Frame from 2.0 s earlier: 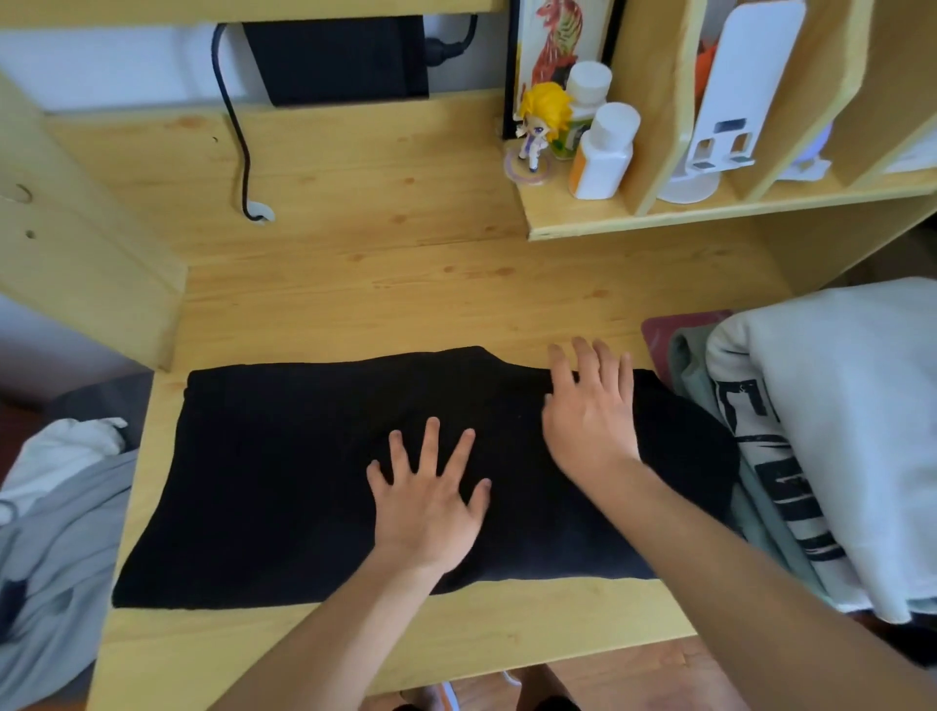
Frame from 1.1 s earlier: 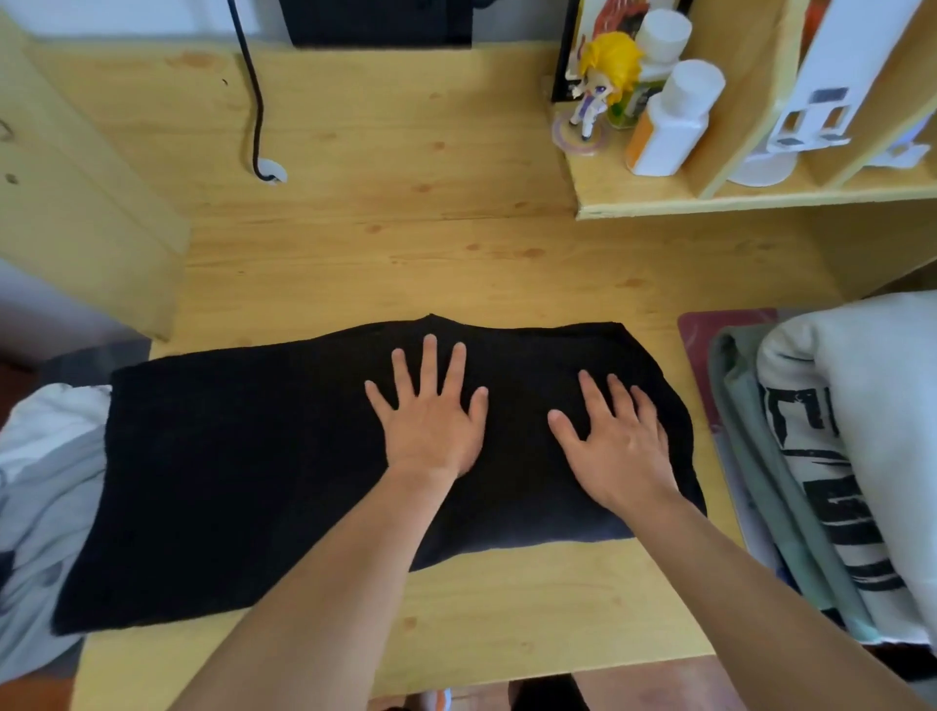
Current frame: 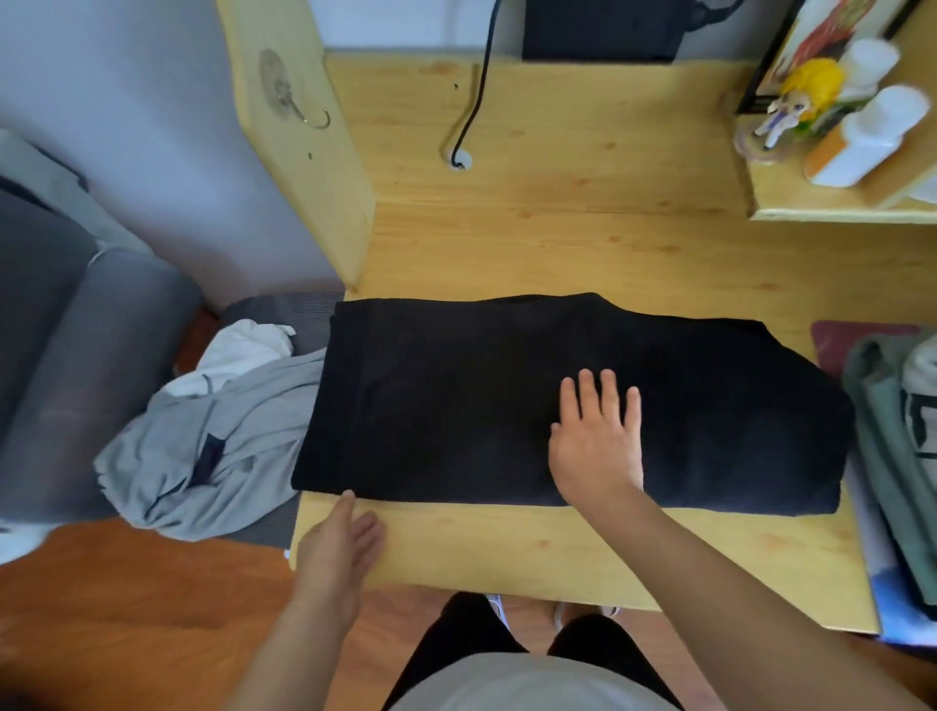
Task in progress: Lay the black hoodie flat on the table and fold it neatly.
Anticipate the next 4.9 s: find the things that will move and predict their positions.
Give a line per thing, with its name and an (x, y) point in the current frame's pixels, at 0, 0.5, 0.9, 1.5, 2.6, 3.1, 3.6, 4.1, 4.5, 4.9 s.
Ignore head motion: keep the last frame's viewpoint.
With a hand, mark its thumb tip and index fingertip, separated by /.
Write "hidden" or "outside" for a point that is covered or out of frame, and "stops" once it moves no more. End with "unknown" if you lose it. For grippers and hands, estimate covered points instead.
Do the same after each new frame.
black hoodie: (542, 403) (503, 406) (575, 380) (574, 415) (601, 446) (612, 443) (676, 429) (563, 464) (559, 484) (667, 476)
left hand: (357, 493)/(352, 505) (338, 432)/(342, 405) (675, 521)/(675, 485) (548, 492)/(505, 446) (594, 462)/(585, 416) (577, 451)/(575, 404) (585, 401)/(642, 419) (528, 471)/(476, 446) (528, 501)/(506, 504) (672, 521)/(660, 497)
right hand: (559, 422)/(573, 377) (554, 448)/(563, 409) (762, 433)/(696, 435) (717, 401)/(710, 403) (682, 397)/(706, 359) (683, 511)/(730, 512) (572, 441)/(607, 377) (658, 492)/(695, 488) (634, 525)/(628, 543) (865, 558)/(841, 535)

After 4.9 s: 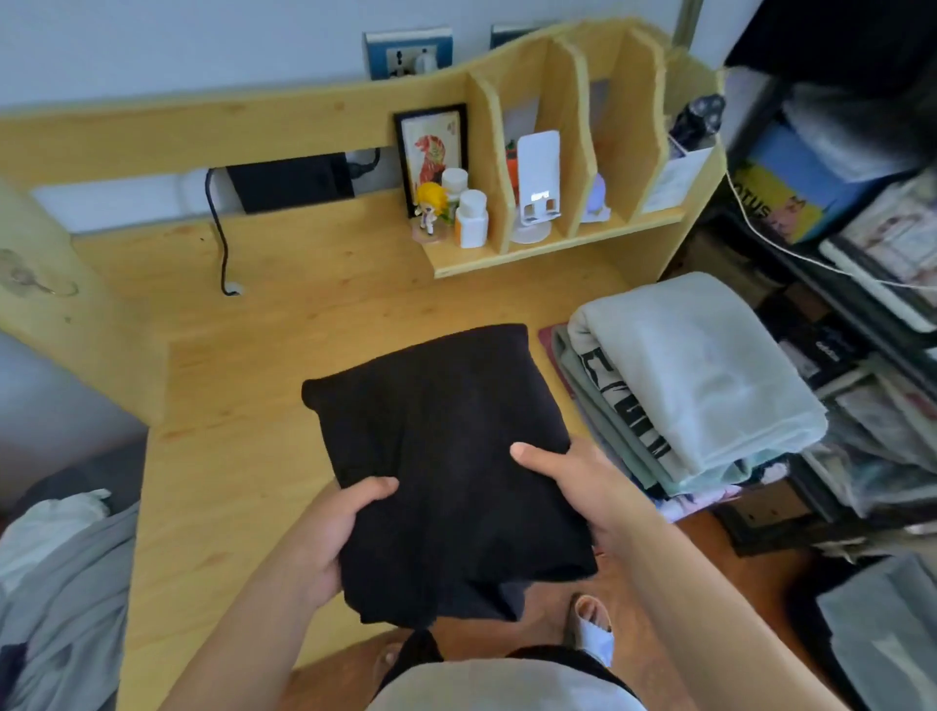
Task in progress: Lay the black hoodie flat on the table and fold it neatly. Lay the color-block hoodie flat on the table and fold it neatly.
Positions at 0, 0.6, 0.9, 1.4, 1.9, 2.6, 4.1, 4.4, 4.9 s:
black hoodie: (451, 469) (821, 321) (740, 363) (750, 341) (668, 370) stops
gray, white and navy color-block hoodie: (66, 601) (66, 601) (66, 601) (66, 601) (66, 601) (66, 601) outside outside (341, 352)
left hand: (403, 484)/(403, 474) (778, 358)/(761, 342) (688, 391)/(670, 372) (698, 331)/(670, 278) (657, 304)/(624, 282) (346, 580)/(355, 569) unknown
right hand: (512, 454)/(511, 448) (887, 309)/(845, 305) (804, 350)/(785, 344) (788, 304)/(793, 272) (692, 289)/(690, 258) (393, 483)/(376, 474) outside unknown

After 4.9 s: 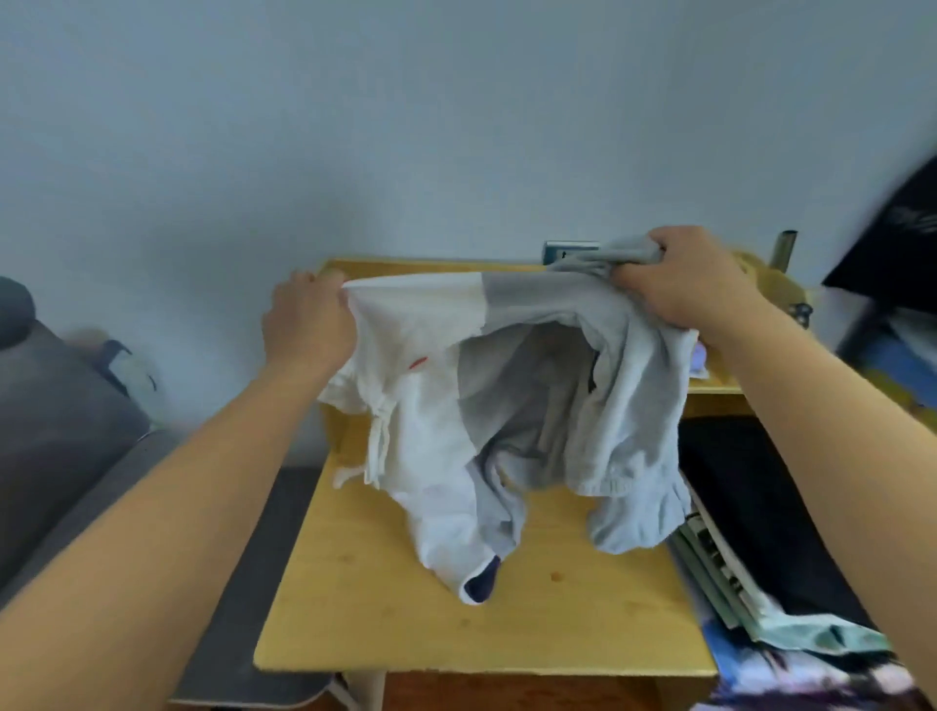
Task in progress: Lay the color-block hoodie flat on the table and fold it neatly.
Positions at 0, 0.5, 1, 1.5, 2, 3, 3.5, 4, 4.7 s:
gray, white and navy color-block hoodie: (505, 403) (573, 447) (529, 334) (445, 504) (456, 472) (507, 421) (522, 379) (583, 261) (528, 394)
left hand: (330, 294)/(338, 285) (448, 444)/(449, 436) (358, 313)/(358, 327) (310, 523)/(317, 522) (365, 414)/(372, 381) (501, 240)/(549, 190) (488, 402)/(461, 381) (534, 221)/(527, 210) (338, 370)/(331, 352)
right hand: (614, 268)/(629, 274) (660, 264)/(646, 273) (552, 93)/(552, 86) (499, 620)/(505, 621) (442, 586)/(468, 575) (493, 288)/(501, 188) (544, 75)/(542, 88) outside (661, 258)/(654, 248)

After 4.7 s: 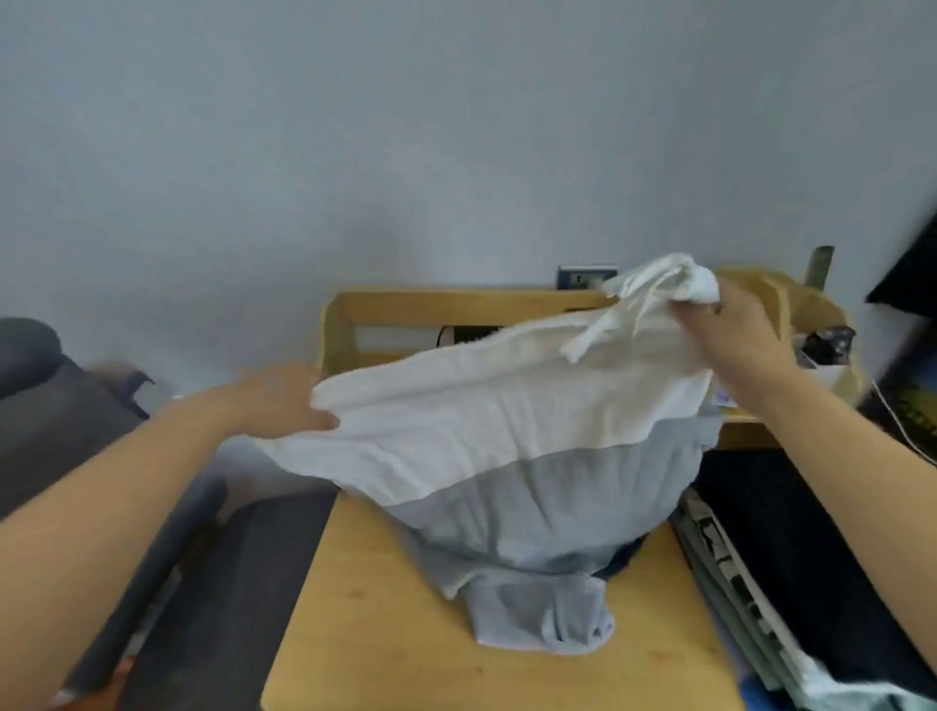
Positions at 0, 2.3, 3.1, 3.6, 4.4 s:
gray, white and navy color-block hoodie: (527, 454) (495, 560) (503, 581) (485, 579) (494, 576)
left hand: (337, 420)/(330, 401) (321, 702)/(326, 689) outside outside (359, 673)/(345, 683)
right hand: (672, 301)/(664, 291) (710, 648)/(696, 637) outside outside/(625, 696) (626, 653)/(621, 643)

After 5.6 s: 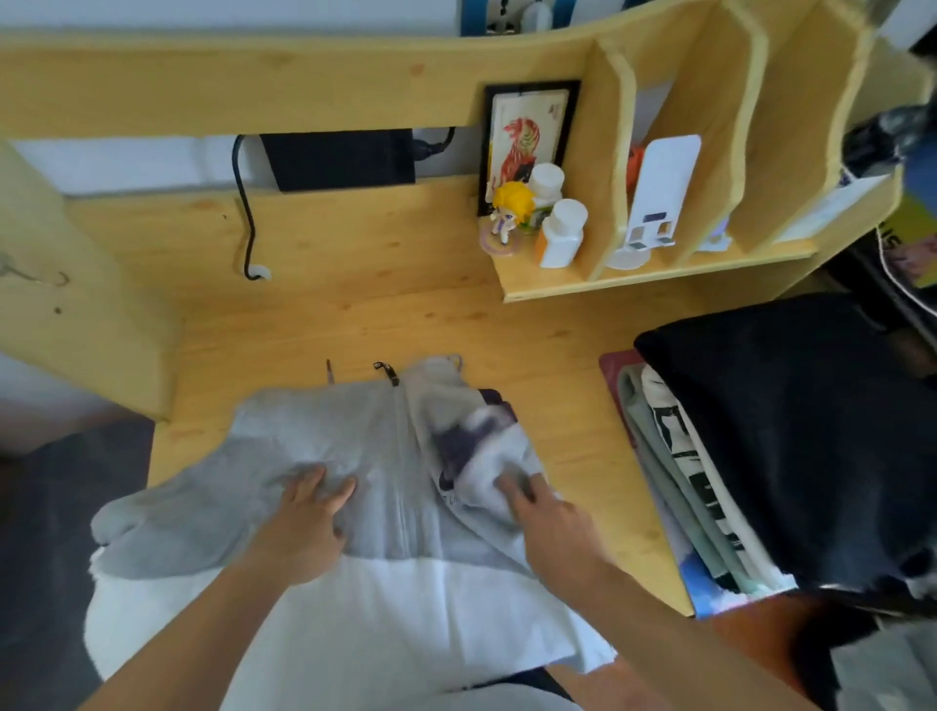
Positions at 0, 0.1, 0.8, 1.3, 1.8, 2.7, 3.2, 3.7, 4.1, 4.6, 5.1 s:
gray, white and navy color-block hoodie: (395, 535) (388, 546) (385, 559) (428, 540) (426, 542) (418, 564) (425, 566) (409, 530) (401, 556) (415, 569) (395, 558)
left hand: (337, 525)/(342, 472) (338, 524)/(341, 472) (340, 525)/(346, 471) (348, 528)/(345, 473) (361, 531)/(362, 475) (257, 586)/(269, 583) (365, 512)/(355, 474) (340, 299)/(339, 280) (313, 506)/(331, 493) (364, 516)/(368, 515) (257, 536)/(267, 533)
right hand: (538, 538)/(509, 484) (548, 570)/(507, 527) (521, 506)/(514, 489) outside (554, 474)/(528, 438) (556, 518)/(518, 505) (444, 449)/(438, 411) (419, 185)/(419, 156) (472, 583)/(452, 538) (498, 495)/(506, 495) (524, 509)/(557, 487)

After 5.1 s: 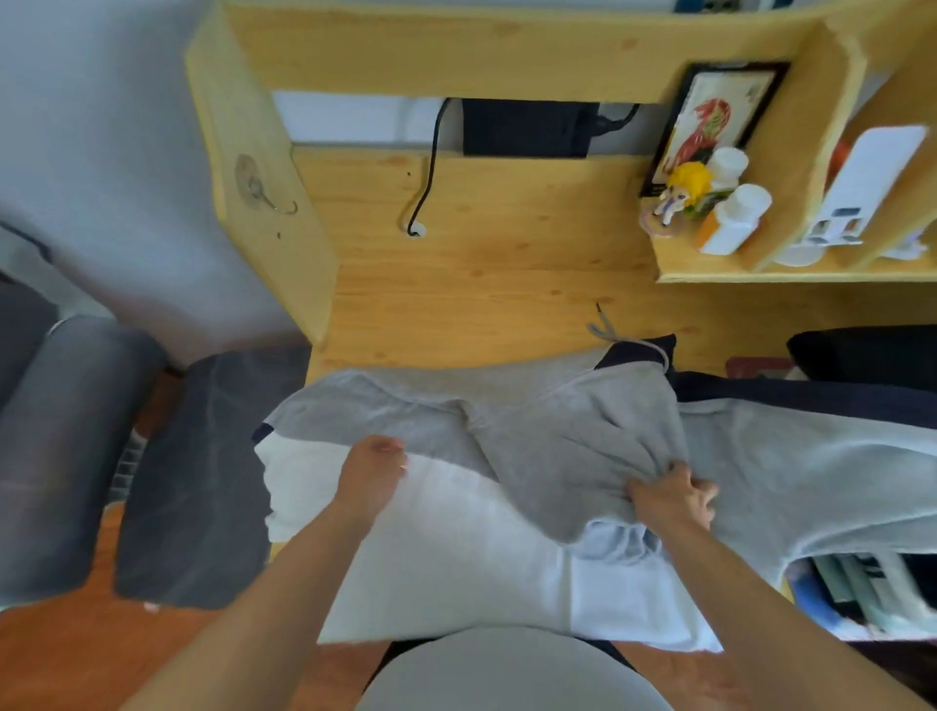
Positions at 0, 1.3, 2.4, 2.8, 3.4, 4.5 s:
gray, white and navy color-block hoodie: (505, 506) (531, 495) (485, 480) (475, 478) (489, 466) (507, 453)
left hand: (397, 456)/(404, 455) (408, 334)/(412, 324) (421, 414)/(429, 412) (442, 434)/(447, 409) (429, 280)/(478, 287) (511, 210)/(491, 209)
right hand: (636, 488)/(670, 475) (645, 382)/(631, 377) (499, 384)/(523, 392) (504, 412)/(509, 392) (581, 299)/(579, 295) (597, 219)/(595, 209)

